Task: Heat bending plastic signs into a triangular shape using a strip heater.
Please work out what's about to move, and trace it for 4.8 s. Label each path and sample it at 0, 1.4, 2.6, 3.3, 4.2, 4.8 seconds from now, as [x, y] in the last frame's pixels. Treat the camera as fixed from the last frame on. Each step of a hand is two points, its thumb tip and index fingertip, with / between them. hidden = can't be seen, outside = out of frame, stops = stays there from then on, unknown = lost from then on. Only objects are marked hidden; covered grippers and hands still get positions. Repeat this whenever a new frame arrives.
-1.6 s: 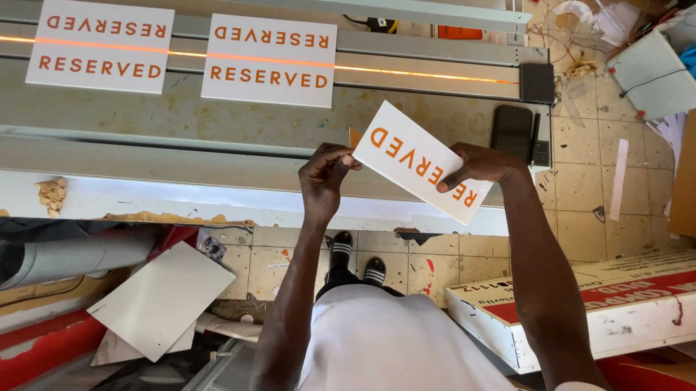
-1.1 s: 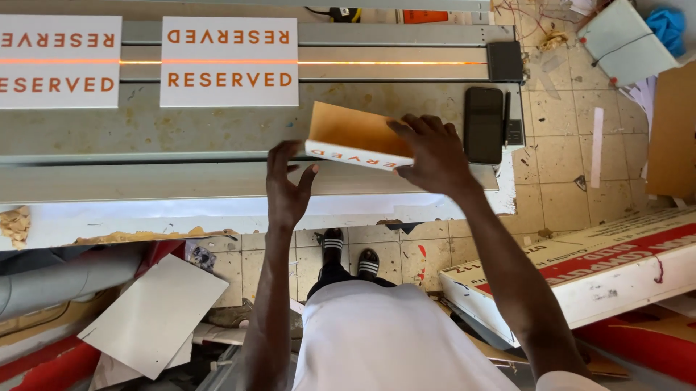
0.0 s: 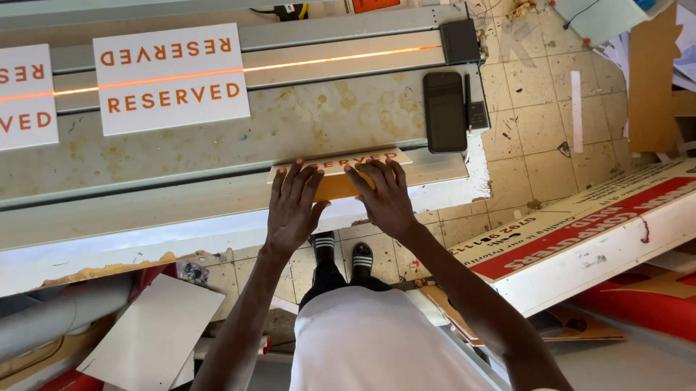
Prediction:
white folded RESERVED sign: [339, 176] [342, 172] [339, 171] [340, 171] [341, 174] [329, 165]
left hand: [329, 201]/[323, 170] [345, 196]/[343, 178] [335, 192]/[320, 167] [324, 187]/[322, 176] [263, 168]/[285, 171] [239, 151]/[264, 155]
right hand: [355, 193]/[346, 170] [355, 193]/[363, 175] [354, 194]/[350, 167] [355, 193]/[349, 170] [363, 182]/[352, 174] [400, 147]/[426, 107]

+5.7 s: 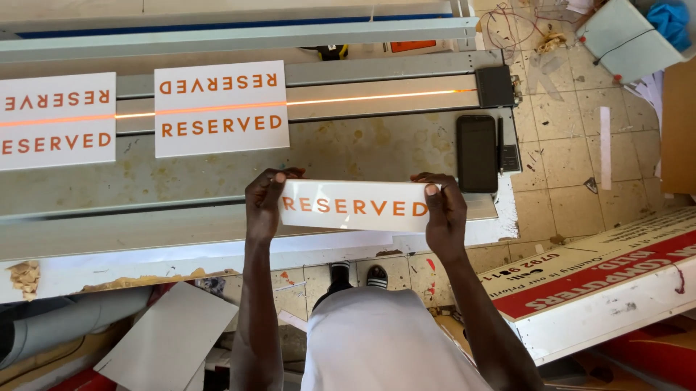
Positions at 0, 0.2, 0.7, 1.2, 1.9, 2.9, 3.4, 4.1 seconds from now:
white folded RESERVED sign: [356, 205] [353, 205] [348, 192] [366, 177] [366, 175] [363, 164] [361, 152] [341, 147]
left hand: [282, 175]/[296, 180] [353, 185]/[350, 166] [373, 176]/[373, 177] [342, 158]/[334, 148] [290, 152]/[306, 152] [368, 141]/[358, 138] [326, 128]/[319, 130] [307, 142]/[302, 120]
right hand: [434, 187]/[419, 185] [421, 182]/[409, 179] [414, 177]/[404, 173] [423, 161]/[419, 160] [433, 162]/[429, 163] [416, 144]/[412, 145] [420, 133]/[416, 135] [377, 140]/[375, 133]

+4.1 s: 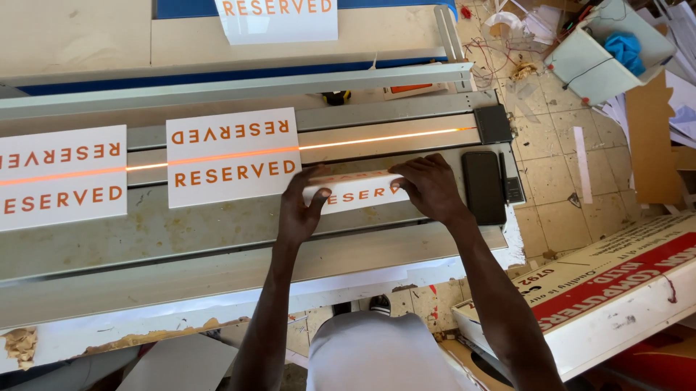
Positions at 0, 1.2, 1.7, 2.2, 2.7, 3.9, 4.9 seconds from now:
white folded RESERVED sign: [361, 189] [362, 192] [373, 189] [382, 190] [383, 192] hidden hidden
white folded RESERVED sign: [278, 17] [278, 17] [278, 17] [278, 17] [278, 17] [294, 11] [377, 192]
left hand: [331, 188]/[325, 167] [306, 188]/[319, 185] [346, 185]/[345, 183] [356, 187]/[351, 185] [360, 187]/[356, 185] outside/[240, 5] [337, 205]/[305, 185]
right hand: [394, 180]/[391, 174] [362, 186]/[362, 182] [364, 182]/[366, 179] [412, 180]/[404, 174] [416, 181]/[407, 177] outside [443, 194]/[452, 170]

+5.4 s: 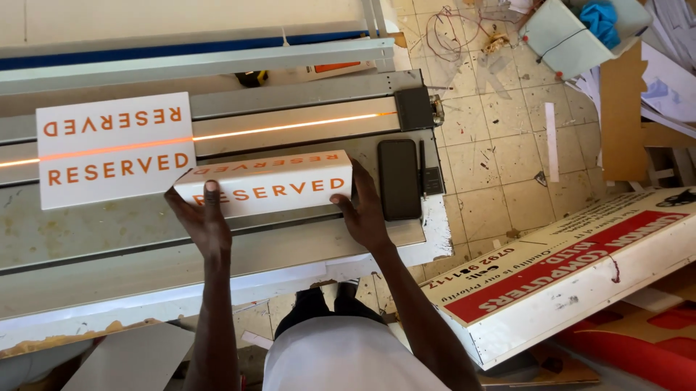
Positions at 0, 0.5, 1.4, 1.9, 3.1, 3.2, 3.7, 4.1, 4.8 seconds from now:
white folded RESERVED sign: [266, 184] [271, 184] [282, 176] [283, 185] [282, 182] [282, 182] [280, 181] [281, 187] [281, 150]
left hand: [214, 177]/[164, 169] [200, 169]/[186, 167] [208, 129]/[203, 161] [212, 135]/[211, 161] [212, 134]/[215, 150] [211, 135]/[214, 151] [209, 136]/[213, 152] [213, 136]/[213, 164] [230, 87]/[226, 113]
right hand: [330, 195]/[348, 155] [326, 205]/[344, 145] [360, 212]/[358, 182] [352, 225]/[356, 197] [439, 143]/[437, 143] [441, 159]/[437, 145] [420, 185]/[416, 168] [319, 250]/[351, 189] [305, 225]/[344, 175]

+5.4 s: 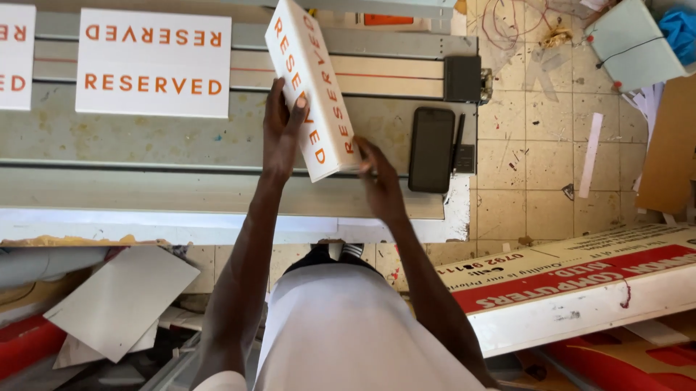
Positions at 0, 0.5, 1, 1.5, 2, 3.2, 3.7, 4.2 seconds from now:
white folded RESERVED sign: [312, 90] [303, 94] [317, 122] [319, 122] [319, 121] [321, 117] [319, 113] [313, 106]
left hand: [305, 95]/[281, 80] [327, 121]/[297, 101] [331, 120]/[309, 127] [331, 125]/[290, 111] [331, 125]/[293, 114] [331, 181]/[317, 155] [286, 56]/[286, 23] [313, 19]/[293, 4]
right hand: [361, 168]/[357, 137] [323, 123]/[318, 109] [337, 132]/[330, 109] [339, 134]/[328, 109] [336, 131]/[326, 112] [350, 180]/[351, 133] [341, 185]/[351, 140] [330, 192]/[342, 135]

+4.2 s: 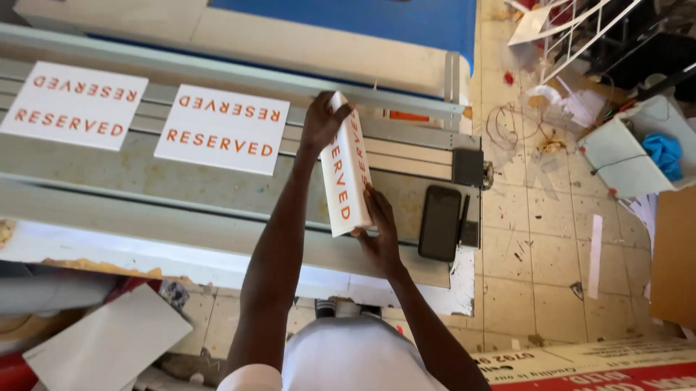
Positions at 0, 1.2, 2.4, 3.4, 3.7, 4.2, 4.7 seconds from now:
white folded RESERVED sign: [346, 165] [345, 159] [346, 173] [339, 162] [339, 157] [341, 156] [332, 185]
left hand: [354, 104]/[340, 94] [318, 134]/[317, 124] [337, 230]/[335, 212] [343, 104]/[332, 89] [338, 100]/[338, 102] [333, 101]/[331, 101] [279, 161]/[271, 156]
right hand: [352, 234]/[367, 189] [373, 231]/[376, 204] [372, 226]/[373, 210] [359, 227]/[369, 228] [356, 235]/[365, 223] [358, 231]/[371, 215] [410, 202]/[404, 190]

